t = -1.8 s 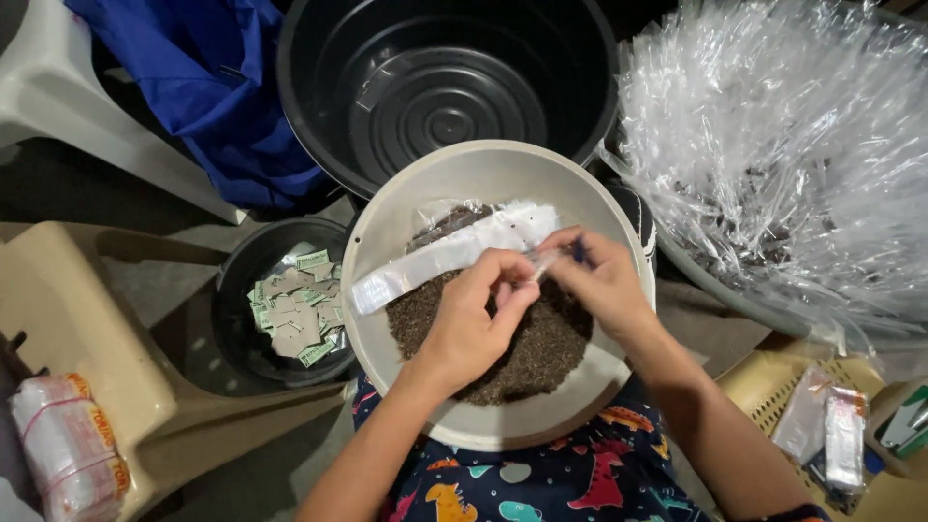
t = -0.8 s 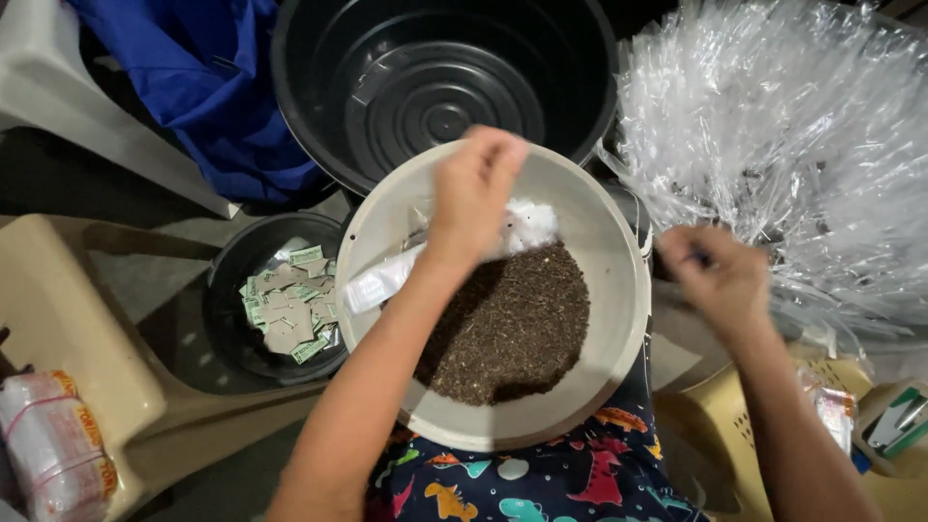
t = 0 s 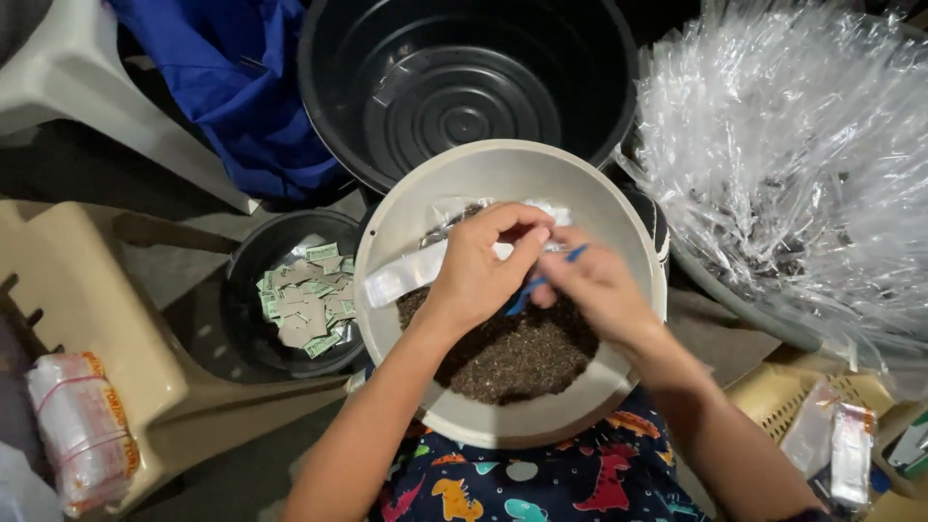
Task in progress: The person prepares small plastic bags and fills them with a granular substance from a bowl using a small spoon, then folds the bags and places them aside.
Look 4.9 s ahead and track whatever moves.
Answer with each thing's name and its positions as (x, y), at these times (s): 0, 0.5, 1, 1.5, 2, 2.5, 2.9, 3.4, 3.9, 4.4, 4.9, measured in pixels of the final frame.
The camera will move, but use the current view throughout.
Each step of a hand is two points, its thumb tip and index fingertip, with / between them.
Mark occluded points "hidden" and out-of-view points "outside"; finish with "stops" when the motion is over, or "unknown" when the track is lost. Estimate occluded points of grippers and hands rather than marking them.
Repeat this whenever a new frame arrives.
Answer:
small blue plastic spoon: (542, 278) (535, 281) (528, 284) (574, 270) (560, 265) (550, 354) (585, 245) (599, 259) (646, 292) (644, 278) (599, 288)
small clear plastic bag: (531, 246) (510, 258) (480, 272) (541, 324) (511, 273) (502, 284) (544, 266) (539, 269) (573, 235) (593, 235) hidden
left hand: (544, 232)/(552, 224) (532, 245)/(538, 237) (481, 294)/(440, 271) (562, 329)/(533, 295) (586, 274)/(556, 242) (496, 239)/(506, 223) (532, 261)/(546, 258) (551, 288)/(540, 269) (523, 153)/(527, 159) (572, 155)/(572, 162) (535, 251)/(544, 254)
right hand: (547, 256)/(532, 259) (510, 273)/(502, 269) (524, 283)/(516, 289) (584, 235)/(568, 254) (527, 303)/(531, 270) (526, 341)/(516, 338) (553, 240)/(562, 240) (563, 257)/(554, 266) (606, 284)/(609, 262) (606, 278)/(594, 281) (768, 219)/(792, 215)

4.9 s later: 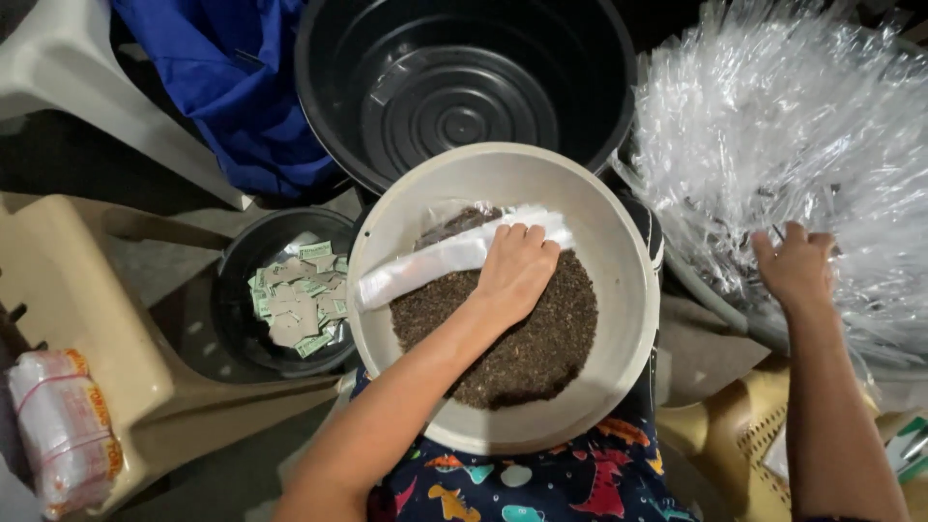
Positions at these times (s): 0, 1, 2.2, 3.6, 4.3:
small blue plastic spoon: (593, 297) (520, 311) (638, 277) (585, 279) hidden
small clear plastic bag: hidden (454, 340) (536, 262) (543, 278) hidden
left hand: (531, 258)/(539, 261) (492, 303)/(441, 282) (492, 248)/(504, 247) (547, 271)/(541, 265) (510, 324)/(525, 313)
right hand: (761, 232)/(785, 228) (510, 302)/(512, 319) (609, 276)/(590, 276) (558, 272)/(554, 248) (772, 238)/(788, 233)

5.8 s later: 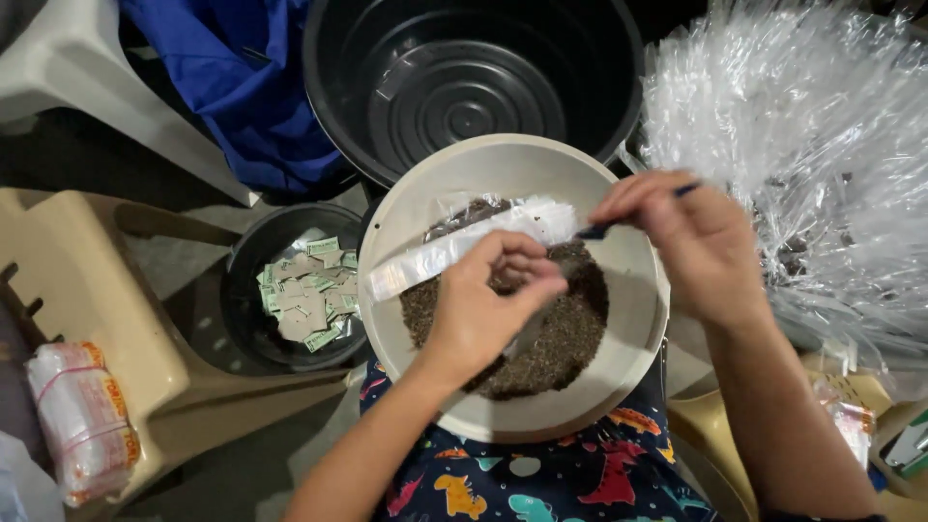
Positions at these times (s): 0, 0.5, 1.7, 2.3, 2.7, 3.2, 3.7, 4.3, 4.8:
small blue plastic spoon: (635, 212) (655, 234) (581, 287) (624, 303) (620, 283) (614, 256) (591, 253) (563, 265) (543, 273)
small clear plastic bag: (534, 312) (576, 260) (542, 294) (559, 242) hidden hidden hidden hidden hidden
small clear plastic bag: hidden hidden hidden hidden hidden (553, 236) (532, 241) (522, 277) (508, 326)
left hand: (571, 287)/(542, 255) (570, 288)/(561, 276) (540, 267)/(540, 266) (495, 136)/(502, 149) (567, 221)/(558, 238) (555, 237)/(553, 231) (539, 236)/(539, 229) (529, 241)/(547, 226) (520, 286)/(487, 270)
right hand: (620, 218)/(595, 232) (590, 240)/(592, 235) (557, 290)/(552, 292) (596, 295)/(591, 296) (781, 235)/(784, 238) (627, 231)/(607, 225) (607, 238)/(596, 206) (510, 265)/(498, 263) (537, 259)/(533, 283)

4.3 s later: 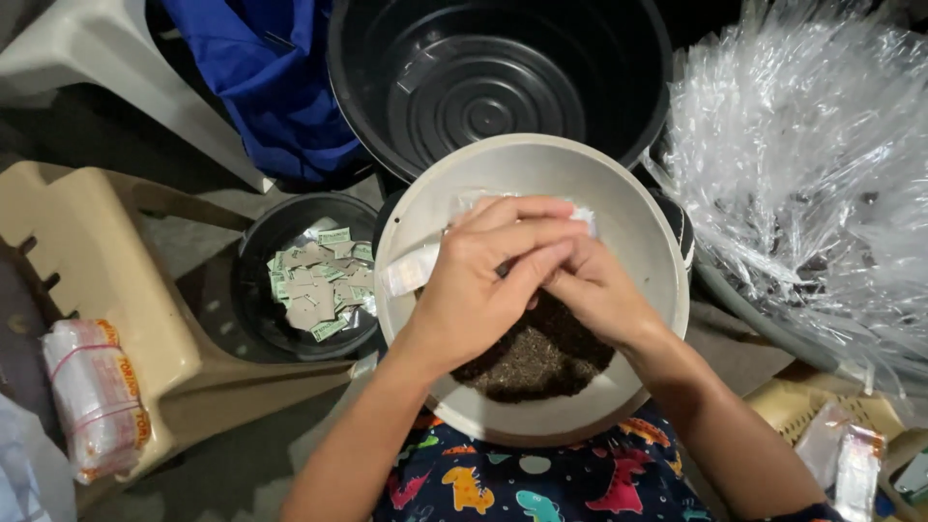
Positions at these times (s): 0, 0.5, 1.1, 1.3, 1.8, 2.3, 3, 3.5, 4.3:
small blue plastic spoon: (581, 269) (559, 276) (545, 291) (576, 279) (574, 351) (587, 279) hidden hidden (561, 280)
small clear plastic bag: (544, 281) (532, 330) (546, 271) (535, 282) (530, 301) (552, 267) (572, 250) hidden hidden
left hand: (560, 245)/(579, 231) (546, 291)/(514, 272) (585, 232)/(545, 200) (605, 287)/(580, 247) (533, 249)/(542, 233) (557, 263)/(558, 248) (499, 143)/(500, 139) (587, 258)/(592, 269) (555, 312)/(527, 301)
right hand: (531, 267)/(519, 264) (555, 262)/(549, 286) (525, 303)/(522, 279) (556, 289)/(551, 268) (559, 329)/(542, 333) (555, 279)/(557, 267) (603, 297)/(603, 298) (806, 237)/(780, 238) (556, 260)/(549, 290)

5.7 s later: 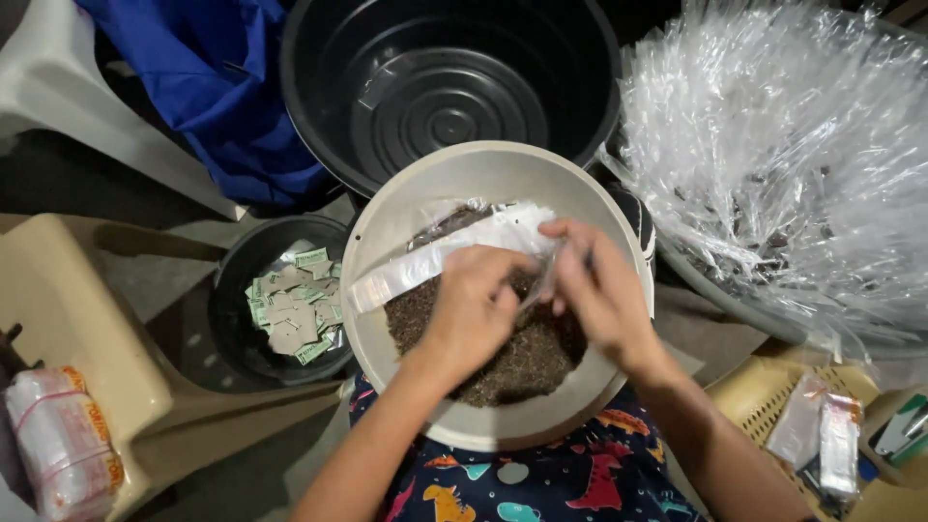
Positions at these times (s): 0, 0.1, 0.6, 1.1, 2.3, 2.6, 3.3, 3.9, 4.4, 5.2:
small blue plastic spoon: (586, 257) (563, 238) (581, 279) (561, 297) (677, 233) (599, 242) (509, 263) (531, 262) (554, 261) (593, 263)
small clear plastic bag: (539, 281) (540, 294) (530, 281) (497, 246) hidden hidden hidden hidden hidden hidden
small clear plastic bag: hidden hidden hidden hidden hidden (525, 249) (478, 274) (447, 327) (517, 357) (503, 251)
left hand: (506, 281)/(529, 266) (528, 288)/(544, 287) (523, 273)/(512, 262) (461, 182)/(463, 193) (551, 236)/(545, 239) (542, 269)/(540, 247) (501, 233)/(502, 218) (447, 288)/(394, 265) (535, 312)/(501, 280) (470, 235)/(476, 236)
right hand: (532, 275)/(522, 280) (551, 234)/(546, 245) (553, 278)/(546, 288) (534, 287)/(525, 289) (696, 196)/(652, 222) (612, 217)/(587, 213) (488, 266)/(477, 265) (494, 295)/(493, 310) (553, 243)/(532, 254) (557, 250)/(561, 253)

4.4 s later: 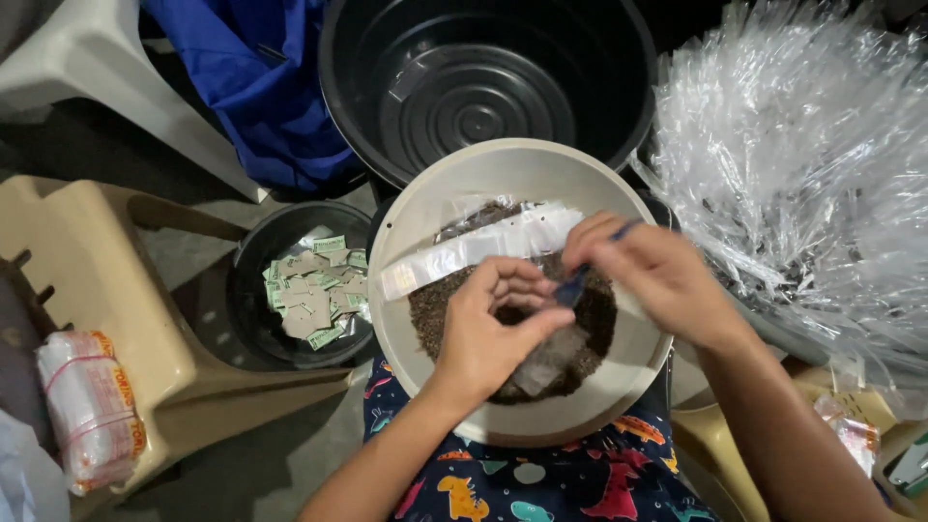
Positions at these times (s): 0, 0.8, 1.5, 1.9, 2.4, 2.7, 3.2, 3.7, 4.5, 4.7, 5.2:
small blue plastic spoon: (592, 262) (630, 268) (570, 270) (607, 268) hidden hidden hidden (538, 285) (659, 226) (705, 203) (598, 249)
small clear plastic bag: (547, 355) (538, 249) (538, 278) (546, 278) (585, 234) hidden hidden hidden hidden hidden hidden
small clear plastic bag: hidden hidden hidden hidden hidden hidden hidden (481, 353) (520, 277) (578, 258) (562, 285)
left hand: (569, 312)/(535, 277) (505, 231)/(510, 232) (543, 253)/(548, 249) (555, 285)/(551, 268) (516, 174)/(517, 177) (555, 284)/(570, 281) (561, 252)/(572, 247) (525, 309)/(492, 301) (583, 273)/(547, 222) (548, 279)/(557, 300) (541, 288)/(571, 274)
right hand: (593, 244)/(569, 254) (594, 252)/(596, 256) (545, 268)/(542, 266) (565, 264)/(561, 269) (675, 269)/(666, 273) (802, 234)/(820, 221) (529, 278)/(514, 260) (528, 270)/(525, 297) (516, 301)/(519, 289) (627, 222)/(633, 224) (581, 257)/(568, 236)

